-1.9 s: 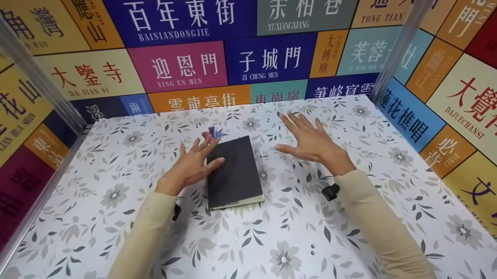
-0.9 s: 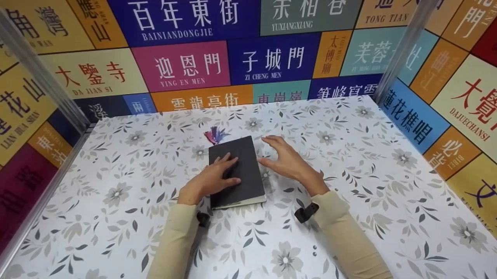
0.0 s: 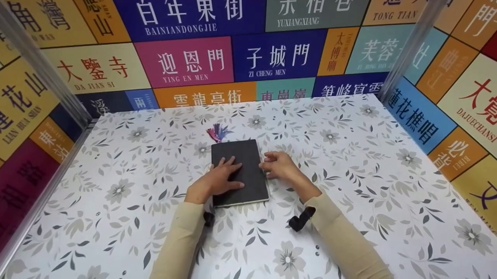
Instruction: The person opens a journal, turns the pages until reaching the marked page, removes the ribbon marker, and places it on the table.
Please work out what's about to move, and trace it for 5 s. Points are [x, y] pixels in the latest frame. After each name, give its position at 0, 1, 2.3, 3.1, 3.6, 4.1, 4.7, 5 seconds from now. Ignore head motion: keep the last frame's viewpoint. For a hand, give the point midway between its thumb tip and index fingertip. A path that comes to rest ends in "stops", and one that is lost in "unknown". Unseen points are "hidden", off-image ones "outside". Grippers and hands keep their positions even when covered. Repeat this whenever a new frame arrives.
black hardcover journal: [239, 173] [240, 172] [240, 168] [239, 168] [238, 170] [226, 168] [215, 172] [214, 173]
left hand: [248, 171] [248, 170] [256, 159] [248, 150] [236, 149] [203, 154] [195, 173] [206, 177]
right hand: [266, 156] [263, 160] [263, 148] [257, 159] [251, 173] [251, 180] [251, 180] unknown

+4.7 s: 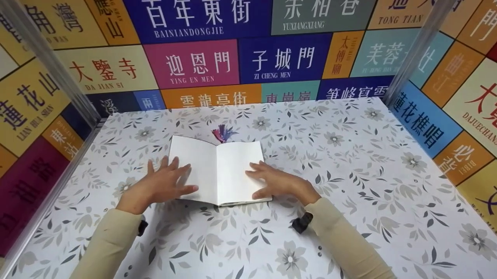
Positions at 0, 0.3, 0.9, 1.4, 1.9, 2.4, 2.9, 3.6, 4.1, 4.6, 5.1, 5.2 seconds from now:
left hand: [199, 172] [210, 176] [225, 172] [227, 172] [230, 173] stops

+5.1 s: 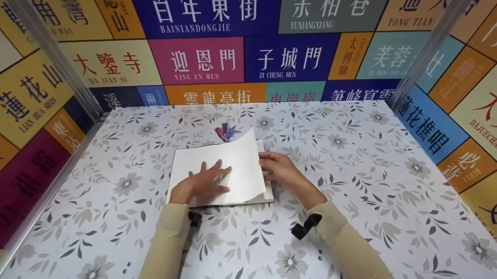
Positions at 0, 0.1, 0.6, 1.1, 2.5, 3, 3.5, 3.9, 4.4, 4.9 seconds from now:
left hand: [234, 173] [235, 173] [233, 166] [237, 142] [217, 179] [224, 176] stops
right hand: [261, 153] [261, 154] [255, 156] [239, 164] [243, 188] [242, 188] [238, 174] [244, 167] [246, 174] [247, 176]

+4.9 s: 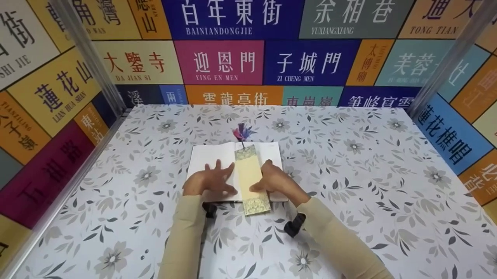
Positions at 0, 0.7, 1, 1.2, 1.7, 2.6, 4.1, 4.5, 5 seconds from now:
cream bookmark with black tassel: [251, 179] [252, 146] [270, 137] [289, 129] [307, 128] [305, 161] [305, 169] stops
right hand: [262, 176] [262, 140] [281, 129] [300, 119] [321, 122] [318, 155] [302, 162] [280, 166] [269, 179]

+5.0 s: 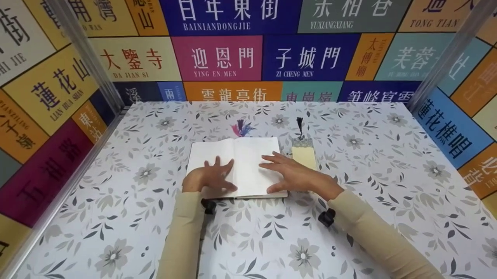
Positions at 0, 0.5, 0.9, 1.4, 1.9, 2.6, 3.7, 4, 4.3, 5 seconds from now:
right hand: [269, 175] [267, 182] [267, 181] [276, 174] [281, 147] [274, 140] [242, 174] stops

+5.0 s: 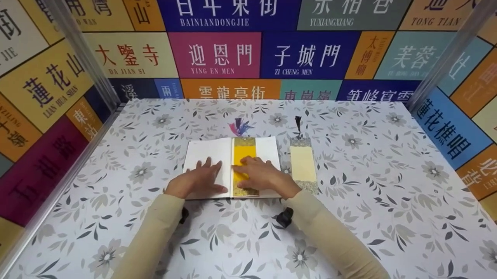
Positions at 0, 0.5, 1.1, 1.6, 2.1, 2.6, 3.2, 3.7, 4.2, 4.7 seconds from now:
yellow bookmark with blue tassel: [245, 167] [245, 167] [245, 167] [249, 168] [250, 167] [252, 161] [277, 130] [304, 124] [321, 115] [331, 146]
right hand: [239, 171] [250, 150] [255, 152] [256, 158] [261, 155] [259, 147] [286, 116] [319, 112] [336, 107] [343, 138]

